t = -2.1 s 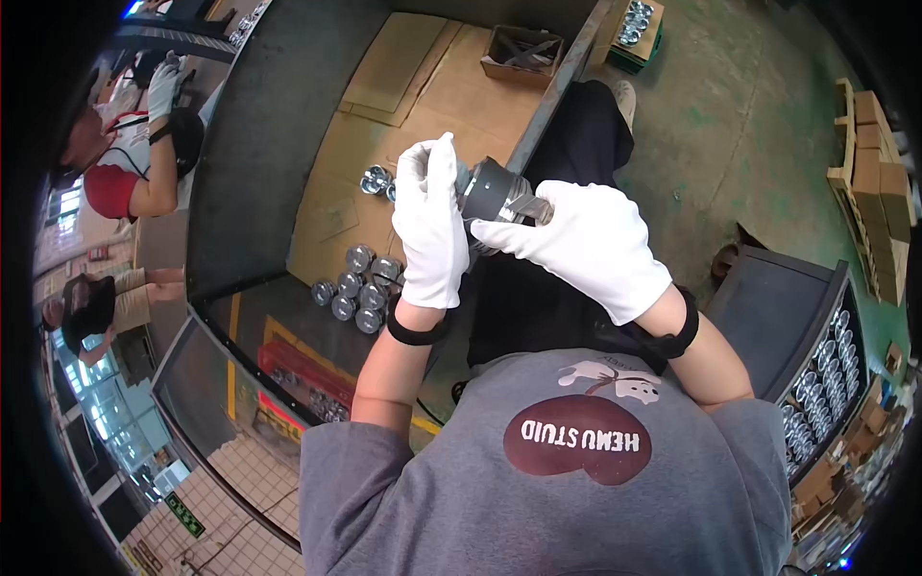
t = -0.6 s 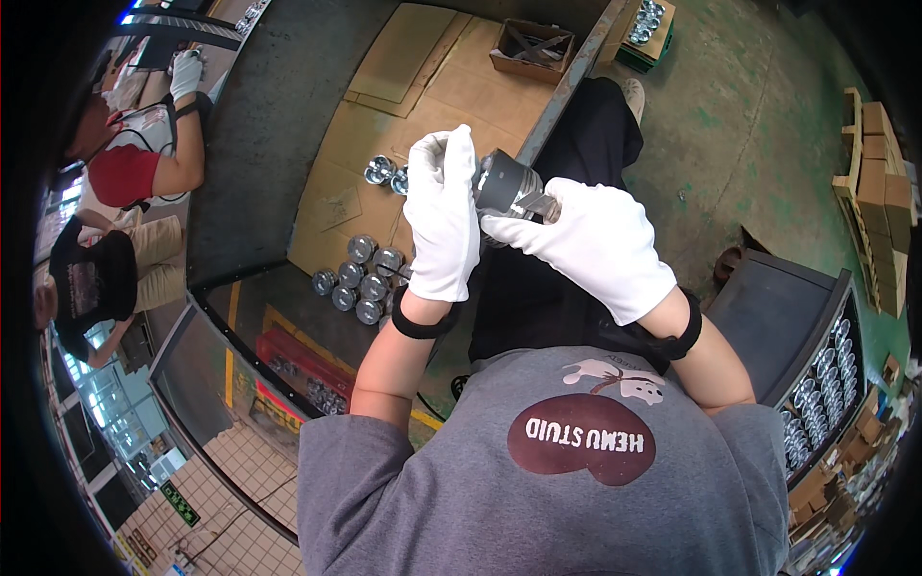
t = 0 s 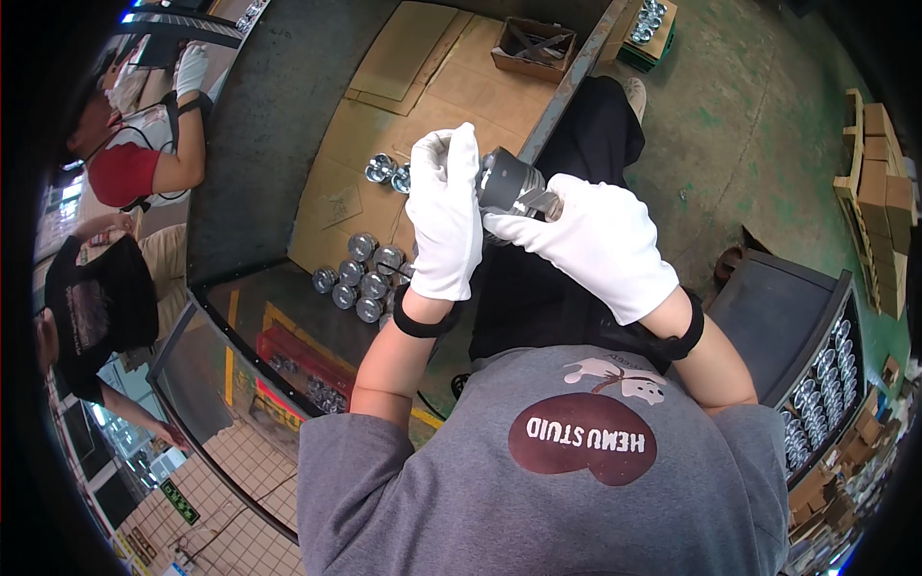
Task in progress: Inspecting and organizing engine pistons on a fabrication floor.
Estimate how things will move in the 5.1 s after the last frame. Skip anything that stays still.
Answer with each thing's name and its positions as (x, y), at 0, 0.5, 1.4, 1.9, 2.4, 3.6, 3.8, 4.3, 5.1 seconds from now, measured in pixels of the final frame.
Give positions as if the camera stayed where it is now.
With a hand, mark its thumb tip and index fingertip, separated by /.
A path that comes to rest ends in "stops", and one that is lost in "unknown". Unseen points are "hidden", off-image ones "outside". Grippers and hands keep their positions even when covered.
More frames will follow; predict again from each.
flat metal scraper blade: (543, 202) (544, 202) (544, 203) (546, 205) (544, 205) (544, 203) (547, 204) (547, 201) (571, 206)
right hand: (500, 224)/(555, 218) (502, 225)/(555, 216) (506, 228)/(554, 215) (506, 228)/(560, 218) (506, 226)/(557, 215) (506, 223)/(560, 216) (506, 222)/(562, 217) (508, 223)/(564, 214) (524, 225)/(582, 220)

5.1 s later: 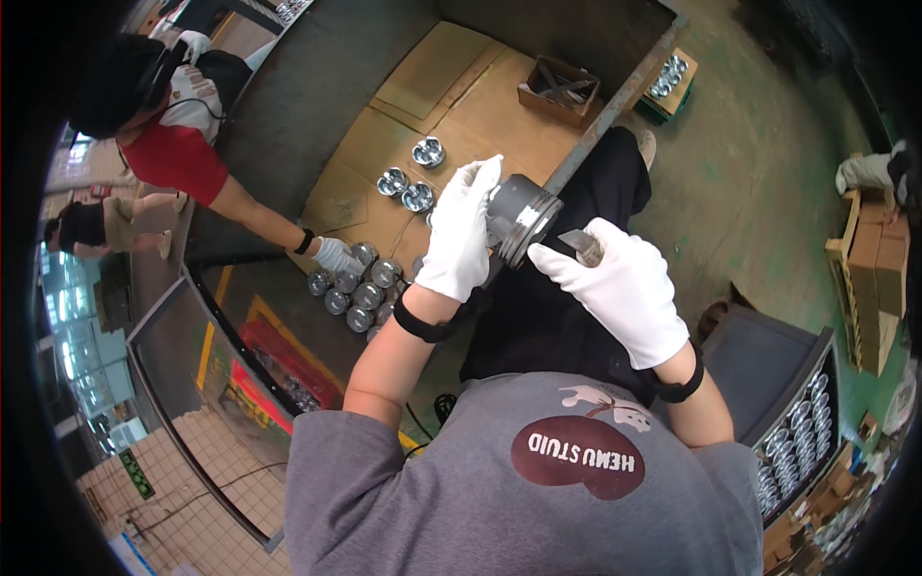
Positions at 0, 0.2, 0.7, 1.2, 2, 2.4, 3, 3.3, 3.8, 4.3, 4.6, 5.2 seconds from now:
flat metal scraper blade: (583, 246) (587, 236) (578, 244) (571, 235) (567, 233) (567, 231) (565, 235) (567, 231) (568, 232) (586, 248) (594, 234) (604, 49)
left hand: (496, 158)/(498, 166) (496, 158)/(501, 162) (509, 164)/(502, 167) (507, 167)/(501, 169) (505, 165)/(499, 169) (502, 165)/(497, 169) (499, 164)/(495, 170) (499, 164)/(494, 168) (499, 163)/(495, 170) (473, 149)/(481, 157) stops
right hand: (539, 258)/(590, 260) (545, 256)/(581, 238) (533, 259)/(589, 262) (522, 250)/(568, 247) (522, 251)/(568, 247) (521, 253)/(575, 250) (523, 256)/(575, 250) (524, 256)/(574, 251) (523, 255)/(577, 250) (539, 262)/(592, 265) (556, 241)/(592, 233) (610, 52)/(624, 44)

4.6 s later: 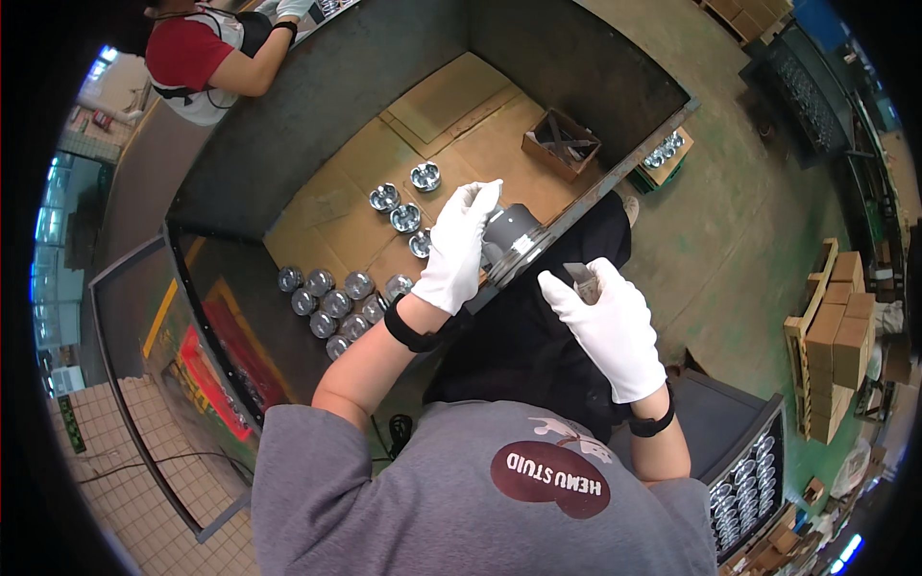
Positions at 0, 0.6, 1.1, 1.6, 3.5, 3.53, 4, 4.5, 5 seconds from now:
metal piston with dark skirt: (513, 240) (515, 243) (586, 262) (710, 297) (644, 128) stops
flat metal scraper blade: (583, 281) (621, 119) hidden hidden hidden hidden hidden hidden hidden
metal piston with dark skirt: hidden hidden hidden (757, 216) hidden hidden (630, 136) (645, 134) (687, 113)
left hand: (494, 184)/(497, 192) (494, 185)/(496, 191) (580, 190)/(577, 188) (722, 245)/(714, 246) (639, 137)/(632, 137) (639, 136)/(633, 135) (616, 149)/(612, 152) (627, 148)/(619, 152) (744, 209)/(740, 210)
right hand: (551, 282)/(580, 280) (625, 122)/(639, 117) (694, 327)/(697, 319) (700, 343)/(701, 335) (735, 288)/(729, 298) (735, 287)/(729, 297) (734, 295)/(727, 302) (736, 298)/(727, 304) (758, 301)/(750, 304)

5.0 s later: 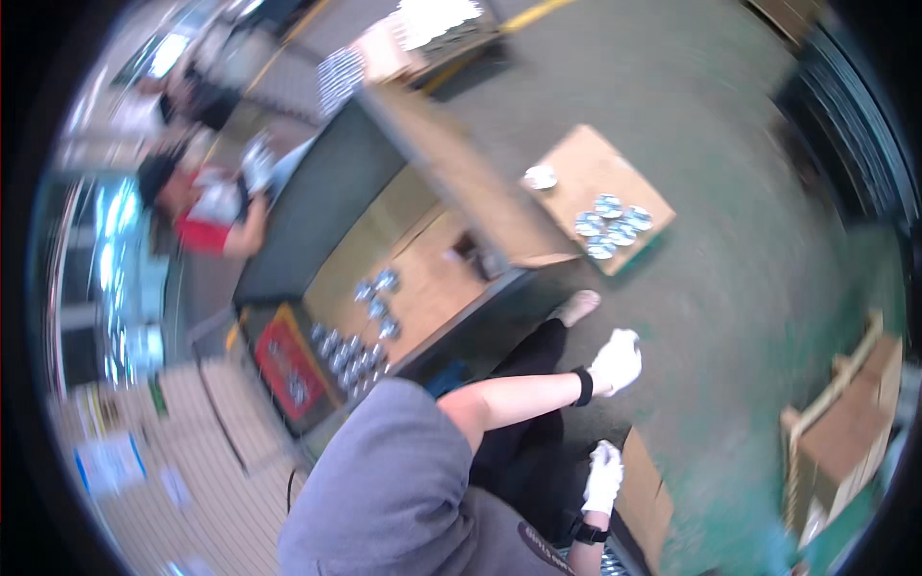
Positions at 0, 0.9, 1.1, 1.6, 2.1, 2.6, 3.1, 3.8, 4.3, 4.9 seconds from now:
metal piston with dark skirt: (361, 354) (361, 354) (361, 354) (361, 354) (361, 354) (365, 357) (281, 423) (326, 496) (383, 479) (399, 420)
left hand: (632, 350)/(632, 348) (320, 427)/(313, 429) (335, 418)/(334, 421) (337, 416)/(340, 411) (368, 344)/(365, 337) (390, 354)/(382, 341) (300, 397)/(305, 381) (320, 480)/(337, 478) (376, 470)/(396, 461) (394, 414)/(416, 410)
right hand: (600, 450)/(602, 446) (498, 401)/(507, 381) (456, 367)/(450, 346) (418, 411)/(408, 395) (381, 437)/(371, 416) (405, 444)/(413, 429) (377, 434)/(370, 420) (362, 483)/(359, 480) (442, 464)/(436, 445) (449, 419)/(444, 401)

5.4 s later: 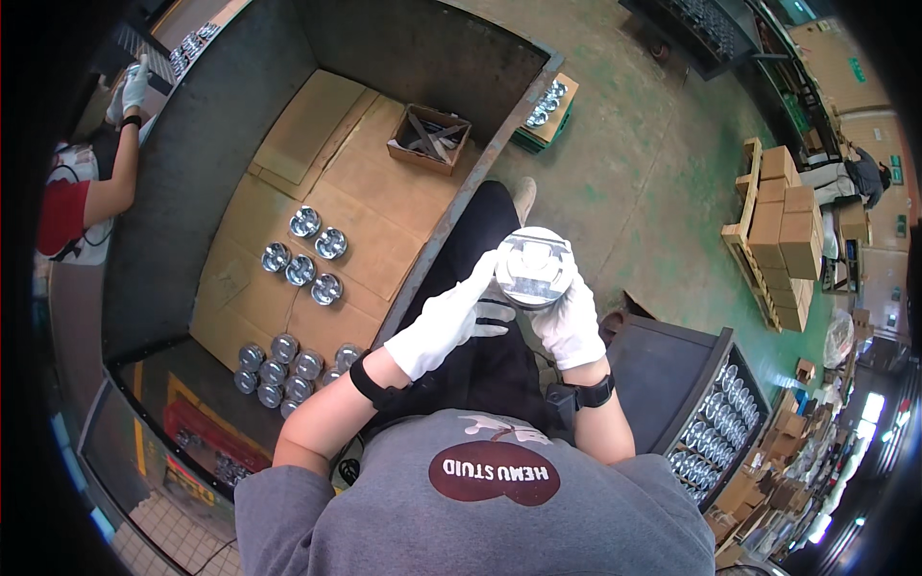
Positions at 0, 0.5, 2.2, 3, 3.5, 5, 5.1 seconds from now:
metal piston with dark skirt: (534, 268) (540, 279) (527, 284) (528, 289) (498, 291) (518, 283) (507, 292)
left hand: (483, 258)/(510, 279) (493, 268)/(515, 285) (526, 324)/(502, 263) (500, 306)/(491, 263) (504, 313)/(489, 271) (472, 288)/(460, 257) (495, 297)/(465, 258)
right hand: (574, 252)/(542, 244) (577, 261)/(548, 253) (558, 276)/(520, 263) (580, 277)/(533, 261) (525, 288)/(523, 261) (510, 309)/(547, 257) (544, 300)/(539, 261)

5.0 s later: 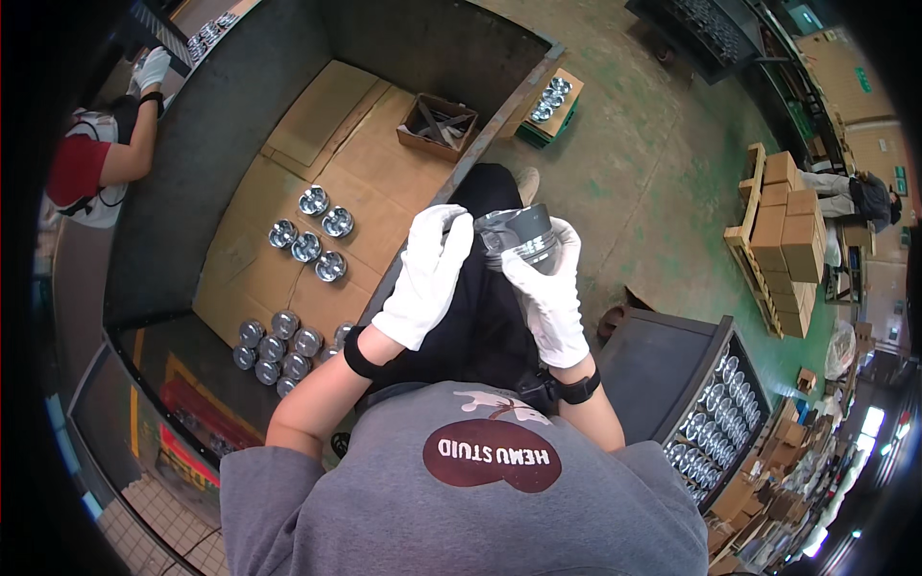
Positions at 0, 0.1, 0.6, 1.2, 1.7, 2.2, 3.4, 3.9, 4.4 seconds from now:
metal piston with dark skirt: (516, 236) (505, 242) (521, 274) (407, 277) (207, 265) (377, 248) hidden (364, 248) (364, 248)
metal piston with dark skirt: (346, 336) (346, 336) (346, 336) (346, 336) (346, 336) hidden (337, 232) (473, 226) (486, 224)
left hand: (472, 242)/(461, 214) (493, 251)/(466, 214) (525, 307)/(499, 239) (387, 299)/(364, 251) (218, 273)/(210, 269) (378, 249)/(374, 241) (364, 247)/(333, 204) (480, 273)/(445, 195) (449, 222)/(478, 221)
right hand: (507, 261)/(545, 220) (540, 251)/(536, 219) (557, 236)/(523, 216) (429, 241)/(404, 214) (377, 225)/(372, 215) (390, 234)/(382, 226) (380, 226)/(387, 191) (509, 228)/(509, 207) (520, 227)/(524, 220)

